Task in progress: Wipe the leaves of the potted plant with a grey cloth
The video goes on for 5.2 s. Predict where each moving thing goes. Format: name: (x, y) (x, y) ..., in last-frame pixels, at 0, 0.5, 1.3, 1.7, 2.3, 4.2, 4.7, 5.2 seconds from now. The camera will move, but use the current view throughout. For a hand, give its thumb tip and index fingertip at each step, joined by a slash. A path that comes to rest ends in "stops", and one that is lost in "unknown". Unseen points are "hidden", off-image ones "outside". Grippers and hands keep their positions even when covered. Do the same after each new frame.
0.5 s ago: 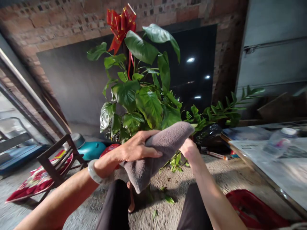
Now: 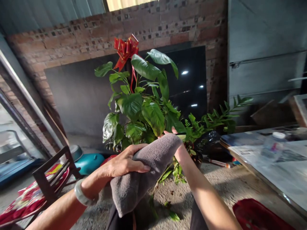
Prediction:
grey cloth: (143, 169) (145, 121) (136, 146) (139, 137) (146, 168) (131, 163) (132, 161) (137, 180)
left hand: (149, 170)/(158, 155) (149, 124)/(147, 110) (143, 140)/(144, 135) (145, 137)/(147, 130) (150, 166)/(154, 161) (129, 164)/(137, 155) (134, 163)/(141, 155) (137, 185)/(145, 176)

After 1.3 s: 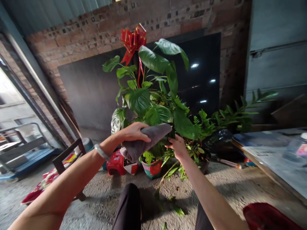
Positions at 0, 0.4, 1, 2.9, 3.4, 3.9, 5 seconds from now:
grey cloth: (144, 141) (146, 132) (154, 163) (138, 157) (139, 155) (144, 174) (154, 163)
left hand: (150, 135)/(152, 130) (153, 132)/(155, 125) (157, 162)/(162, 157) (137, 158)/(145, 150) (141, 157)/(148, 150) (145, 179)/(153, 170) (141, 175)/(144, 164)
right hand: (166, 137)/(167, 137) (165, 138)/(166, 138) (180, 136)/(182, 135) (156, 154)/(162, 154) (157, 156)/(161, 157) (164, 160)/(165, 164) (165, 174)/(169, 167)

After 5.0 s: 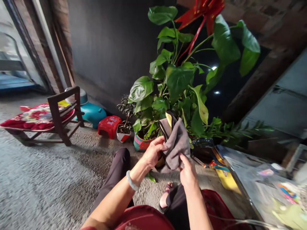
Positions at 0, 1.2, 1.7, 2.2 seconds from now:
grey cloth: (174, 143) hidden (192, 154) (196, 93)
left hand: (167, 148)/(168, 140) (171, 133)/(170, 129) (169, 103)/(165, 98) (171, 94)/(166, 96)

